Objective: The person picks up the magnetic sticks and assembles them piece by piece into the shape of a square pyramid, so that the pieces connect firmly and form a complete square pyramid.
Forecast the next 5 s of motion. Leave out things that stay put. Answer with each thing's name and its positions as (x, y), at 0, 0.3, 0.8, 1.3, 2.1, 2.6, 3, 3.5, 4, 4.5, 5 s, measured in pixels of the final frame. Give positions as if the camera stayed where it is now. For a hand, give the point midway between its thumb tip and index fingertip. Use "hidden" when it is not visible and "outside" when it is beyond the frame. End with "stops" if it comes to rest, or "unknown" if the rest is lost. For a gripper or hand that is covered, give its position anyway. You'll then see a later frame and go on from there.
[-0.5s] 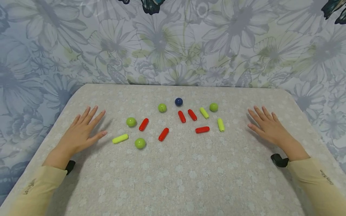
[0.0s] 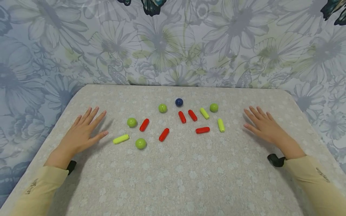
red magnetic stick: (164, 134) (164, 134) (164, 134) (164, 134) (168, 136) (173, 140) (175, 142) (176, 145) stops
green magnetic ball: (214, 108) (214, 108) (214, 108) (214, 108) (216, 110) (216, 111) (217, 111) (217, 111) (217, 111) (217, 111) (217, 117)

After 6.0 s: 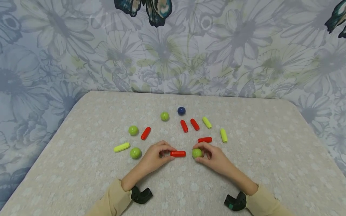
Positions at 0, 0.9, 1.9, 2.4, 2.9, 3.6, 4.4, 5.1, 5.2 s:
green magnetic ball: (197, 154) (194, 155) (192, 153) (192, 154) (192, 154) (192, 153) (185, 166) (182, 169) (182, 169)
green magnetic ball: (136, 153) (136, 153) (136, 153) (136, 153) (145, 153) (167, 153) (177, 142) (180, 143) (180, 143)
left hand: (171, 155) (172, 154) (170, 153) (133, 151) (143, 153) (163, 152) (172, 141) (168, 138) (162, 135)
right hand: (190, 154) (187, 156) (186, 155) (186, 154) (186, 155) (185, 154) (177, 166) (175, 169) (175, 169)

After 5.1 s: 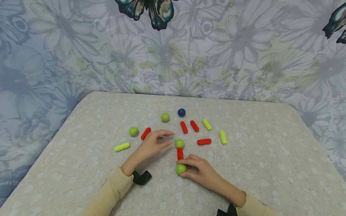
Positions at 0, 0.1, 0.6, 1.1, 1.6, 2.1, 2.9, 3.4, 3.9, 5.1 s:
red magnetic stick: (146, 133) (146, 133) (148, 135) (157, 136) (166, 141) (168, 142) stops
green magnetic ball: (134, 131) (134, 131) (134, 131) (134, 131) (134, 131) (134, 131) (134, 131) (134, 131) (135, 130) (156, 137)
left hand: (168, 138) (162, 135) (150, 133) (152, 136) (159, 141) (161, 141) (162, 141) (141, 126) (132, 129) (153, 138)
right hand: (174, 169) (174, 169) (174, 169) (174, 169) (174, 168) (178, 156) (175, 142) stops

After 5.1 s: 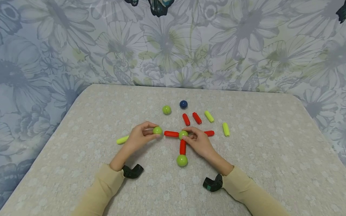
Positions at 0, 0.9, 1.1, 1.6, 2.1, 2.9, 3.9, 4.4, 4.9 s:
red magnetic stick: (183, 147) (180, 145) (178, 145) (172, 149) (173, 162) stops
green magnetic ball: (182, 161) (176, 158) (172, 157) (162, 156) (159, 161) stops
green magnetic ball: (183, 135) (183, 135) (184, 135) (182, 142) (186, 163) stops
red magnetic stick: (172, 134) (173, 131) (174, 130) (175, 133) (186, 149) stops
green magnetic ball: (158, 131) (162, 128) (164, 125) (168, 125) (184, 137) stops
red magnetic stick: (186, 119) (186, 119) (186, 119) (186, 119) (186, 119) (186, 119) (178, 127) (173, 137) (175, 138)
left hand: (155, 132) (156, 130) (167, 143) (167, 151) (169, 162) (170, 123) (173, 128) (168, 137) (168, 133)

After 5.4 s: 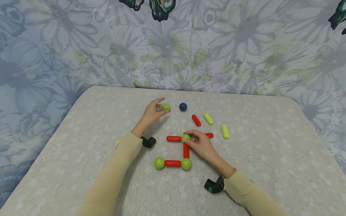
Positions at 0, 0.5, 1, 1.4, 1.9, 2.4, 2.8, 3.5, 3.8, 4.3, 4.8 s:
green magnetic ball: (166, 108) (166, 111) (160, 131) (164, 137) stops
red magnetic stick: (209, 135) (209, 135) (209, 135) (209, 135) (209, 135) (206, 137) (199, 134) (166, 147) (164, 150) (163, 151) (165, 153)
left hand: (162, 105) (164, 111) (157, 131) (160, 136) stops
right hand: (179, 137) (179, 137) (179, 137) (180, 137) (190, 134) (198, 136) (192, 135) (161, 143) (159, 145) (159, 148) (159, 161)

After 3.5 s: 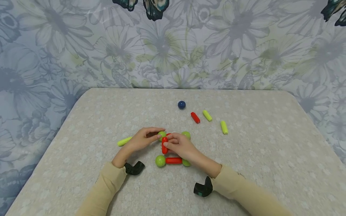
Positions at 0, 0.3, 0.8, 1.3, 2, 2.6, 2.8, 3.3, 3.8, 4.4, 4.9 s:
right hand: (160, 142) (158, 144) (159, 147) (159, 159) (158, 165) (158, 162) (158, 161) (190, 129) (191, 118) (192, 121) (190, 118)

